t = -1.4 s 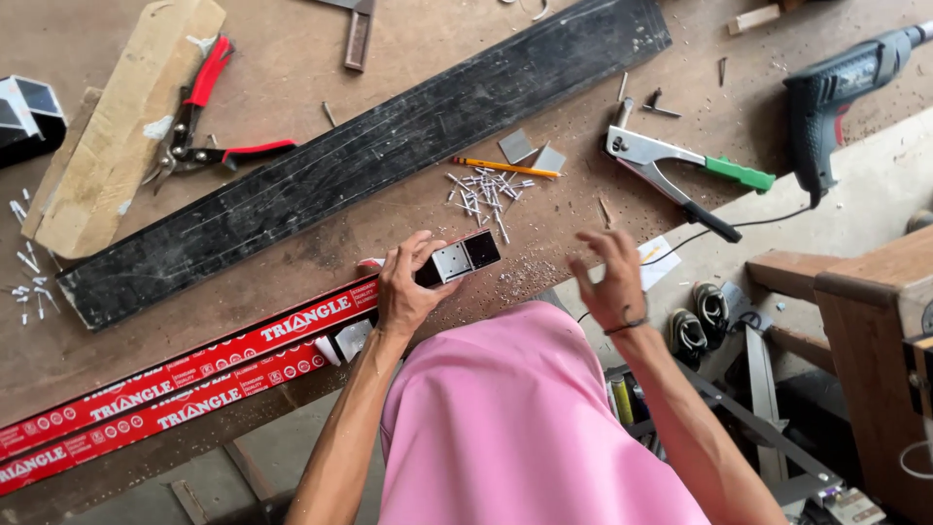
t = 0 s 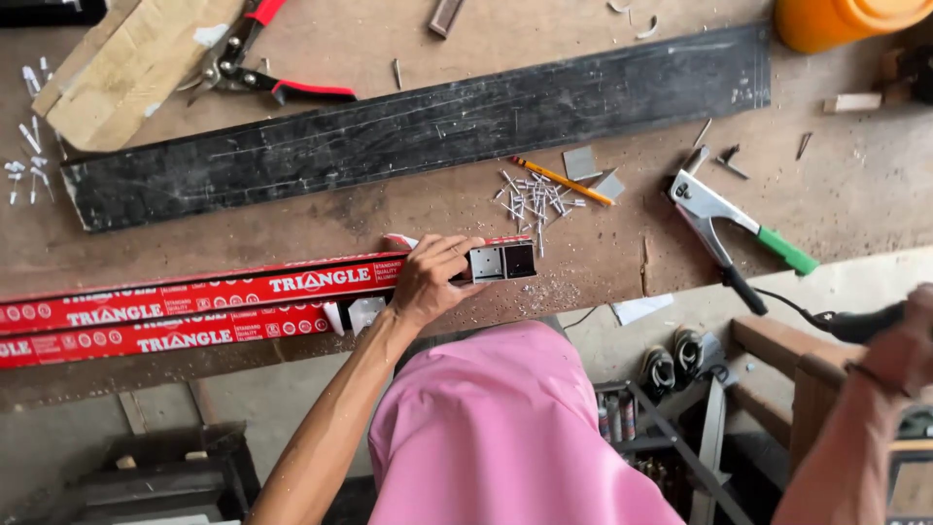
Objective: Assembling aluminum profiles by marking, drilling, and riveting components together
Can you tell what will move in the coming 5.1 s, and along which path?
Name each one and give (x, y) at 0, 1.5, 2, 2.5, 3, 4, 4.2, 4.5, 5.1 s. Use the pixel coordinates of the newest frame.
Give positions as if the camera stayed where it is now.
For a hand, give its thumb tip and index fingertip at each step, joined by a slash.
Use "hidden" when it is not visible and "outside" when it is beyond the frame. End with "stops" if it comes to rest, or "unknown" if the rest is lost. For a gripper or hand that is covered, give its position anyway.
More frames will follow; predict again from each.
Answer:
dark teal corded electric drill: (889, 321) (514, 308) (490, 280) (518, 284) (520, 272) (516, 268) (515, 258) (515, 232) (509, 256)
right hand: (923, 283)/(922, 294) (538, 368)/(551, 292) (521, 335)/(516, 255) (549, 365)/(536, 267) (541, 367)/(534, 272) (547, 369)/(512, 278) (516, 393)/(515, 280) (522, 359)/(511, 269) (543, 350)/(503, 276)

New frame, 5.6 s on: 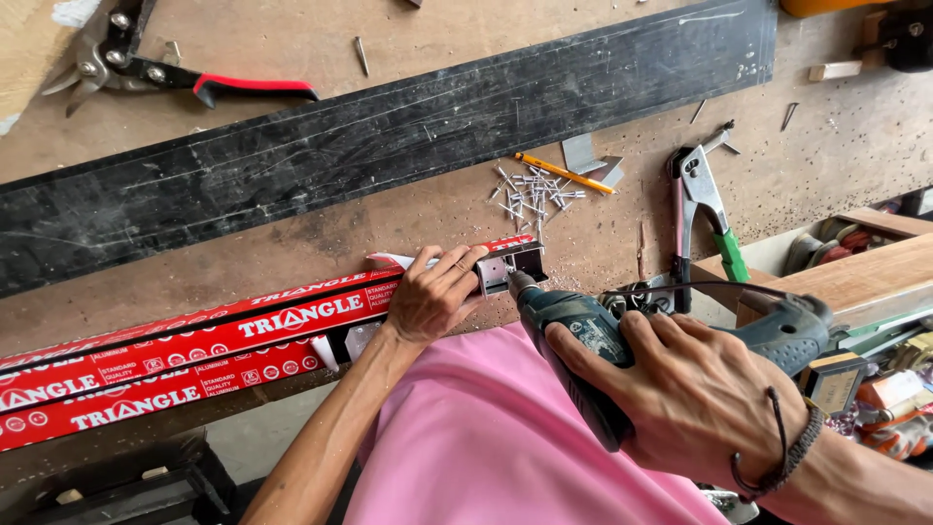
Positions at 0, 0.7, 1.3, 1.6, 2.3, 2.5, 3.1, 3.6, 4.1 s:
dark teal corded electric drill: (583, 347) (580, 344) (577, 328) (583, 338) (818, 364) (861, 379) (854, 156) (877, 149) (860, 149)
short black aluminum profile offcut: (501, 271) (502, 269) (502, 269) (505, 272) (506, 271) (499, 273) (492, 273) (469, 287) (369, 124)
left hand: (489, 290)/(472, 280) (491, 295)/(476, 275) (491, 298)/(479, 272) (488, 294)/(480, 276) (501, 288)/(479, 288) (514, 295)/(486, 279) (518, 297)/(489, 280) (497, 307)/(454, 291) (495, 192)/(497, 186)
right hand: (602, 401)/(553, 326) (601, 404)/(545, 332) (596, 381)/(534, 320) (581, 386)/(544, 309) (785, 372)/(766, 335) (880, 397)/(871, 363) (812, 165)/(921, 149) (857, 179)/outside (690, 238)/(703, 235)

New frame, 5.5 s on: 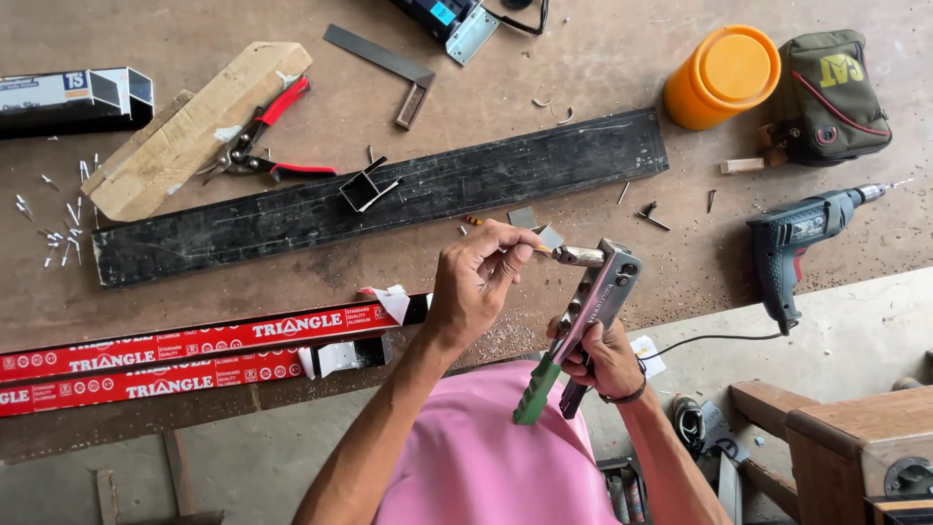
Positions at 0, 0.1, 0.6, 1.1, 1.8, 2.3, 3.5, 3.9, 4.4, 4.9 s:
hand rivet gun with green and black grips: (590, 314) (586, 314) (542, 328) (517, 341) (488, 344) (491, 343) (506, 336) (501, 340) (505, 335) (513, 345)
small silver blind rivet: (544, 252) (535, 254) (509, 245) (475, 267) (448, 292) (449, 293) hidden hidden hidden hidden
left hand: (528, 247)/(540, 246) (518, 249)/(530, 249) (529, 308)/(474, 236) (469, 330)/(447, 267) (444, 320)/(437, 297) (446, 319)/(438, 299) (447, 319)/(441, 302) (449, 319)/(443, 302) (451, 319)/(446, 304) (441, 315)/(438, 301)
right hand: (596, 326)/(553, 336) (591, 327)/(549, 337) (514, 357)/(521, 389) (493, 363)/(508, 384) (469, 361)/(495, 377) (476, 363)/(498, 373) (492, 361)/(509, 362) (508, 381)/(513, 377) (486, 357)/(508, 354) (519, 380)/(526, 376)

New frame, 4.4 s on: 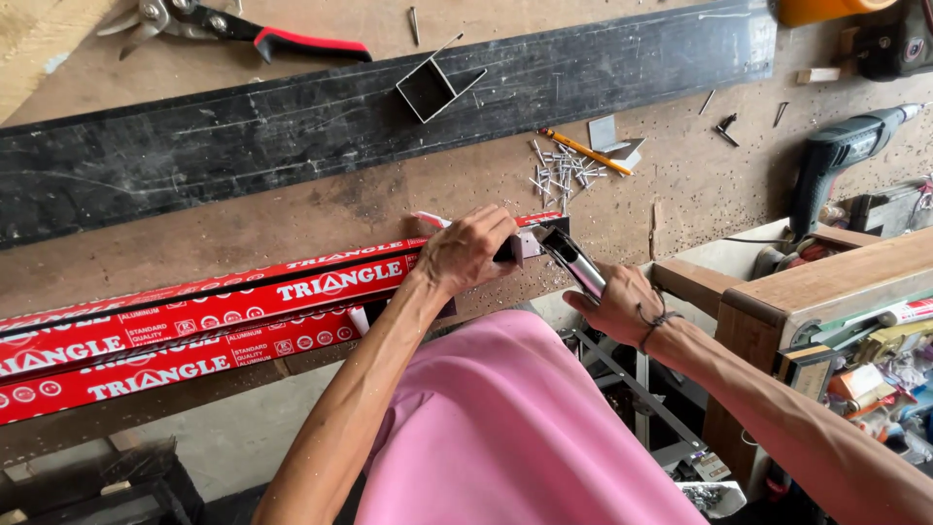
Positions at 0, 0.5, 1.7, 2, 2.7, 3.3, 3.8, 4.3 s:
dark teal corded electric drill: (837, 149) (837, 149) (837, 149) (837, 149) (863, 202) (657, 358) (626, 359) (621, 365)
hand rivet gun with green and black grips: (586, 274) (604, 286) (698, 355) (726, 233) (701, 176) stops
left hand: (519, 257)/(512, 239) (517, 256)/(512, 240) (531, 176)/(542, 169) (568, 261)/(553, 214) (533, 265)/(527, 230) (535, 265)/(511, 238) (534, 268)/(514, 232) (533, 266)/(514, 230)
right hand: (568, 299)/(591, 294) (619, 325)/(623, 319) (702, 376)/(714, 361) (729, 262)/(726, 258) (853, 173)/(881, 173) (667, 405)/(676, 334) (630, 405)/(641, 332) (627, 406)/(637, 332)

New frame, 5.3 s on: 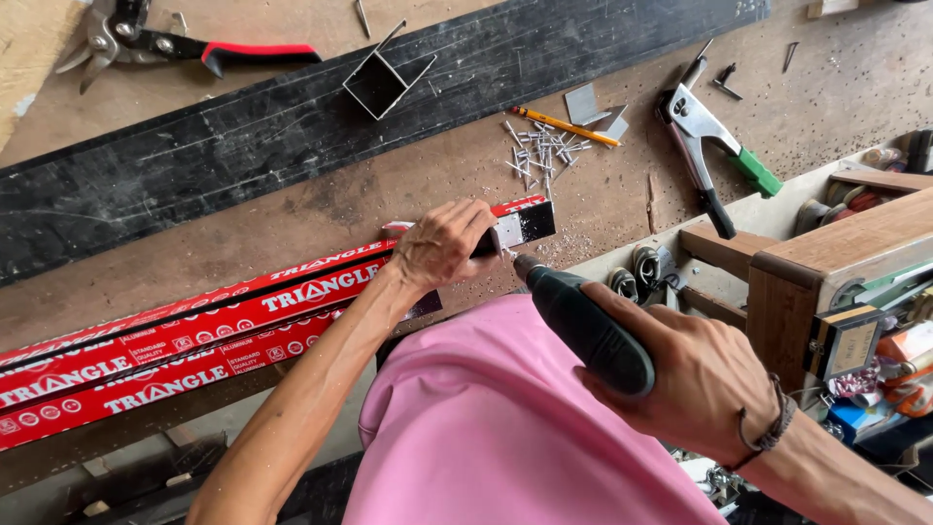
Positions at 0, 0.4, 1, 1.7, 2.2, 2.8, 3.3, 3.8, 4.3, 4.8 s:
dark teal corded electric drill: (590, 328) (588, 333) (595, 326) (595, 320) (599, 309) (627, 293) (602, 289) (580, 283) (579, 274) (597, 274)
right hand: (591, 378)/(587, 284) (606, 383)/(564, 288) (597, 358)/(542, 308) (595, 342)/(531, 306) (583, 326)/(526, 297) (637, 344)/(615, 246) (616, 336)/(586, 248) (602, 316)/(552, 240) (592, 300)/(523, 257) (627, 312)/(554, 250)

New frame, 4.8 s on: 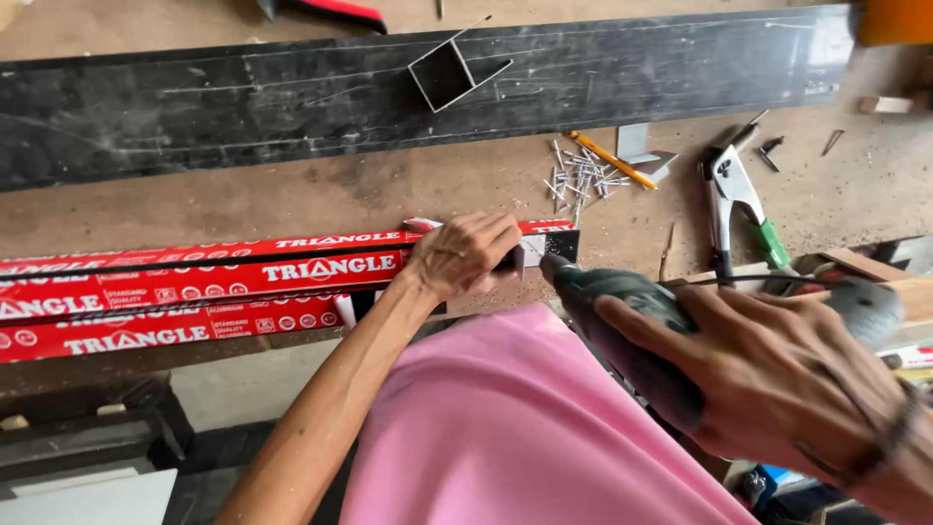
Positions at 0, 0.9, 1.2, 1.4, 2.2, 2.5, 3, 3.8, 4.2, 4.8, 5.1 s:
dark teal corded electric drill: (639, 328) (632, 352) (624, 350) (625, 349) (732, 379) (862, 372) outside (900, 174) stops
hand rivet gun with green and black grips: (736, 201) (736, 201) (736, 201) (736, 201) (736, 201) (736, 201) (736, 201) (747, 216) (830, 330) (664, 292) (729, 323)
small silver blind rivet: hidden hidden hidden hidden hidden hidden hidden (592, 166) (769, 255) (779, 309) (693, 194)
left hand: (522, 278)/(507, 247) (522, 264)/(509, 243) (522, 267)/(510, 242) (521, 269)/(510, 241) (512, 260)/(509, 245) (530, 276)/(520, 247) (543, 174)/(559, 160) (596, 165)/(596, 161) (765, 266)/(768, 236) (766, 294)/(772, 270) (788, 385)/(731, 220)
right hand: (659, 373)/(603, 295) (646, 397)/(633, 316) (640, 400)/(616, 305) (636, 405)/(600, 309) (745, 443)/(735, 322) (800, 443)/(906, 356) (877, 176)/outside (746, 246)/(757, 244) (841, 349)/(772, 313) (681, 321)/(605, 315) (662, 339)/(642, 345)

